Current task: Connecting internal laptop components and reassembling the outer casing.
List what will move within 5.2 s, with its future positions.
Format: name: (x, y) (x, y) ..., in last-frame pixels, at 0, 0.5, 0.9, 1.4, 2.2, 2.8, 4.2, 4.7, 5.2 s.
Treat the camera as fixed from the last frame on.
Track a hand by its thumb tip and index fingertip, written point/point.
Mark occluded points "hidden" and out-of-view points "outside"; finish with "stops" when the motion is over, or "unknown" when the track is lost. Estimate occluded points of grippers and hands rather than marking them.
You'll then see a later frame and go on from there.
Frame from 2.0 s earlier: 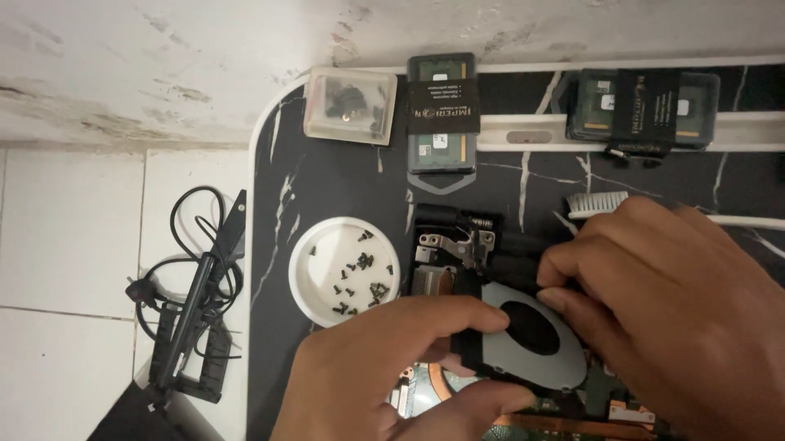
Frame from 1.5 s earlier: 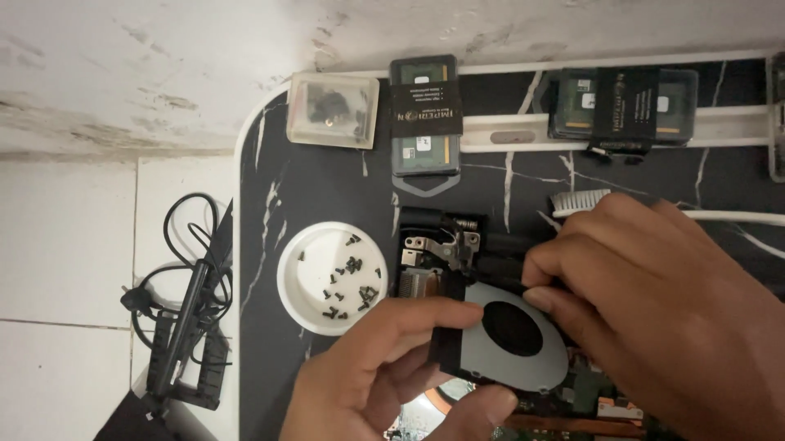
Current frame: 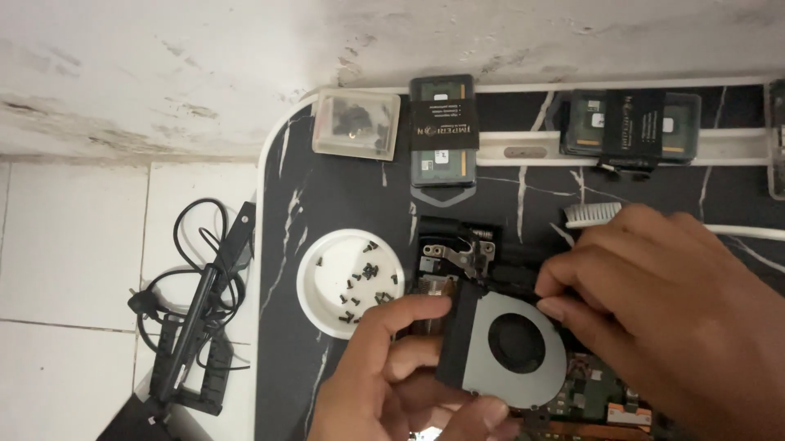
silver and black laptop cooling fan: (508, 347) (507, 349) (510, 350) (510, 353) (504, 342) (509, 344) hidden (472, 328) (507, 343)
metal tweezers: hidden hidden hidden hidden hidden hidden outside outside (688, 351)
left hand: (488, 384)/(437, 283) (502, 367)/(480, 309) (487, 369)/(497, 322) (511, 394)/(497, 291) (512, 430)/(481, 316) (516, 412)/(485, 320) unknown
right hand: (550, 313)/(530, 304) (563, 319)/(535, 304) (565, 322)/(549, 328) (552, 386)/(532, 294) (516, 419)/(528, 285) (526, 421)/(544, 297) outside unknown

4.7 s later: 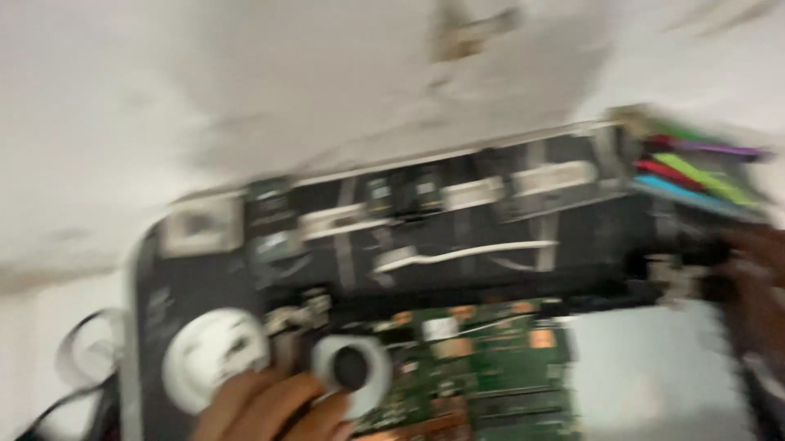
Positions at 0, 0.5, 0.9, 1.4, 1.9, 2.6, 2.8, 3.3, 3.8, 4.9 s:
silver and black laptop cooling fan: (348, 371) (354, 375) (369, 387) (374, 388) (380, 389) (356, 385) stops
metal tweezers: (651, 340) (531, 344) (437, 347) (426, 346) (423, 346) (395, 365) (383, 362) (497, 357) (468, 336) (449, 256)
black flat laptop cable: (395, 342) (395, 342) (395, 342) (395, 342) (395, 342) (395, 342) (395, 342) (395, 342) (407, 353) hidden
left hand: (341, 410)/(333, 401) (353, 383)/(352, 372) (372, 398)/(356, 387) (379, 394)/(361, 381) (383, 403)/(376, 400) (350, 390)/(349, 393) (360, 397)/(355, 384) (374, 422)/(368, 387) (372, 423)/(370, 388) (369, 427)/(367, 398)

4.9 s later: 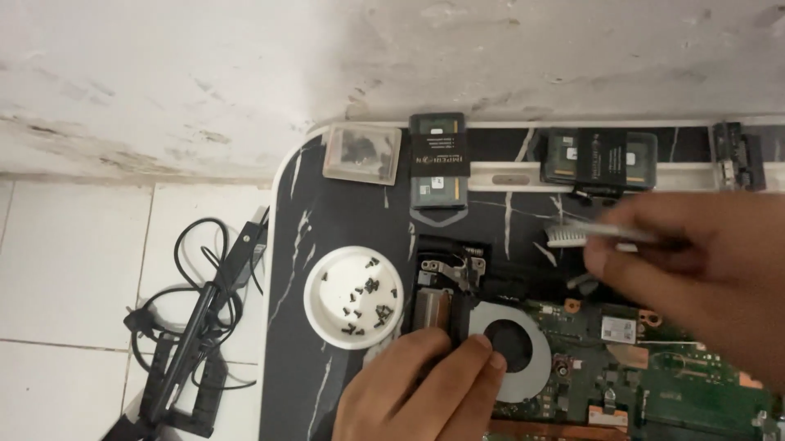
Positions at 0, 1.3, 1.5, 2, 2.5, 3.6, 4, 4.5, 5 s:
metal tweezers: (626, 234) (564, 289) (546, 268) (530, 247) (544, 269) (566, 369) (552, 382) (574, 332) (600, 272)
black flat laptop cable: hidden hidden (531, 256) (509, 225) (526, 228) (565, 276) (565, 276) (565, 276) hidden
left hand: (506, 396)/(512, 366) (526, 381)/(509, 371) (524, 405)/(523, 373) (514, 394)/(512, 364) (503, 365)/(505, 353) (505, 355)/(498, 331) (502, 347)/(496, 343) (444, 348)/(485, 345) (457, 340)/(486, 339)
right hand: (589, 254)/(584, 259) (544, 288)/(547, 293) (550, 275)/(526, 255) (520, 264)/(506, 240) (536, 288)/(507, 262) (549, 400)/(505, 308) (555, 412)/(503, 295) (627, 277)/(567, 301) (537, 298)/(518, 282)

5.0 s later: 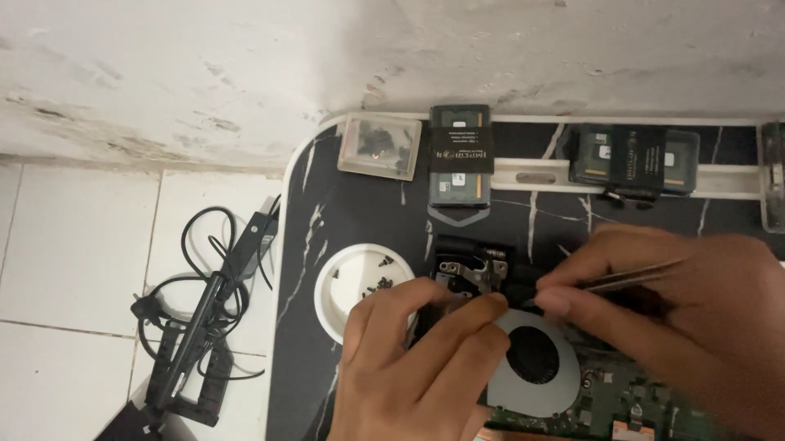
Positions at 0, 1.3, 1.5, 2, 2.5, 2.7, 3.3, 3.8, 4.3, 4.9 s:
metal tweezers: (626, 279) (647, 304) (658, 315) (640, 315) (636, 309) (636, 310) (644, 323) (652, 336) stops
left hand: (475, 349)/(506, 350) (507, 361)/(508, 345) (527, 377)/(507, 346) (527, 390)/(506, 345) (521, 403)/(503, 353) (520, 402)/(502, 352) (532, 398)/(509, 347) (524, 396)/(503, 354) (525, 403)/(503, 349) (526, 389)/(501, 355)
right hand: (556, 305)/(535, 286) (579, 301)/(553, 307) (592, 315)/(559, 311) (582, 312)/(553, 310) (587, 313)/(548, 304) (582, 312)/(546, 309) (575, 366)/(548, 344) (596, 325)/(565, 324) (591, 327)/(562, 325) (596, 322)/(568, 323)

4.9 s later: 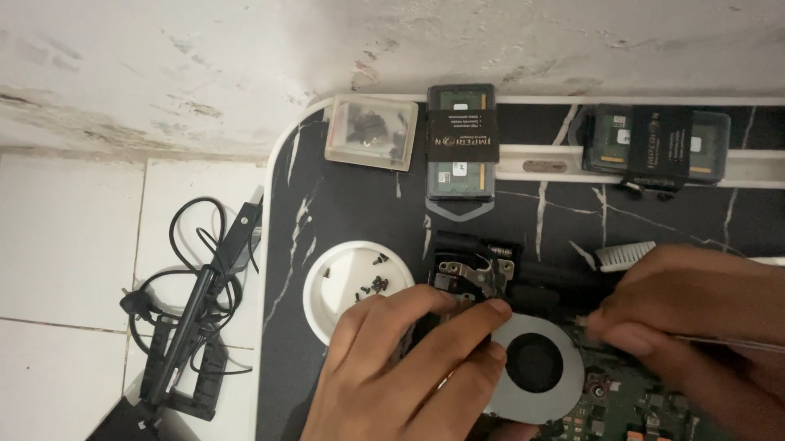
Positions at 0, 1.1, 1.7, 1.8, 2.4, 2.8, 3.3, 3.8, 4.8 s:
silver and black laptop cooling fan: (531, 367) (536, 367) (532, 370) (532, 371) (526, 365) (524, 351) (524, 350) (522, 348) (533, 349)
metal tweezers: (681, 337) hidden (686, 320) (716, 322) (610, 418) (620, 340) (656, 357) (640, 388) (675, 394)
left hand: (540, 405)/(511, 364) (537, 397)/(504, 395) (539, 414)/(507, 374) (538, 412)/(515, 368) (498, 432)/(474, 330) (485, 431)/(474, 329) (485, 429)/(459, 310) (489, 422)/(460, 300) (497, 415)/(460, 334)
right hand: (615, 324)/(582, 324) (614, 337)/(568, 311) (633, 301)/(599, 328) (672, 297)/(625, 318) (581, 424)/outside (545, 402)/(588, 367) (548, 397)/(561, 318) (560, 399)/(570, 342) (573, 400)/(600, 324)

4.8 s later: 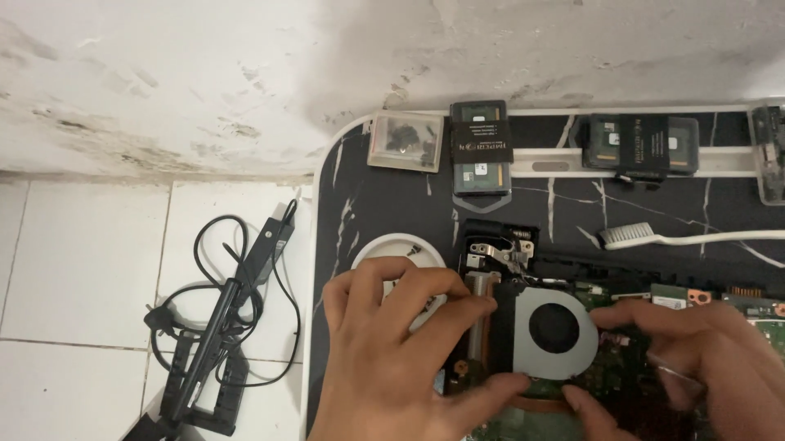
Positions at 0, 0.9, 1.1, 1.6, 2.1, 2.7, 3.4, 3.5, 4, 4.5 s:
silver and black laptop cooling fan: (548, 333) (547, 338) (543, 335) (543, 334) (545, 344) (548, 357) (561, 359) (568, 358) (576, 356) (570, 358)
metal tweezers: (677, 374) (675, 398) (674, 402) hidden hidden hidden hidden hidden hidden hidden
left hand: (529, 372)/(491, 309) (528, 366)/(493, 322) (524, 363)/(491, 320) (523, 364)/(482, 312) (522, 366)/(488, 318) (507, 330)/(494, 322) (533, 364)/(516, 347) (523, 355)/(518, 339) (484, 361)/(513, 333) (521, 347)/(506, 362)
right hand: (586, 389)/(605, 315) (579, 411)/(584, 326) (587, 396)/(596, 322) (583, 403)/(607, 317) (645, 379)/(605, 334) (649, 357)/(604, 353) (661, 358)/(613, 327) (670, 337)/(629, 322) (642, 378)/(624, 327) (653, 356)/(626, 329)

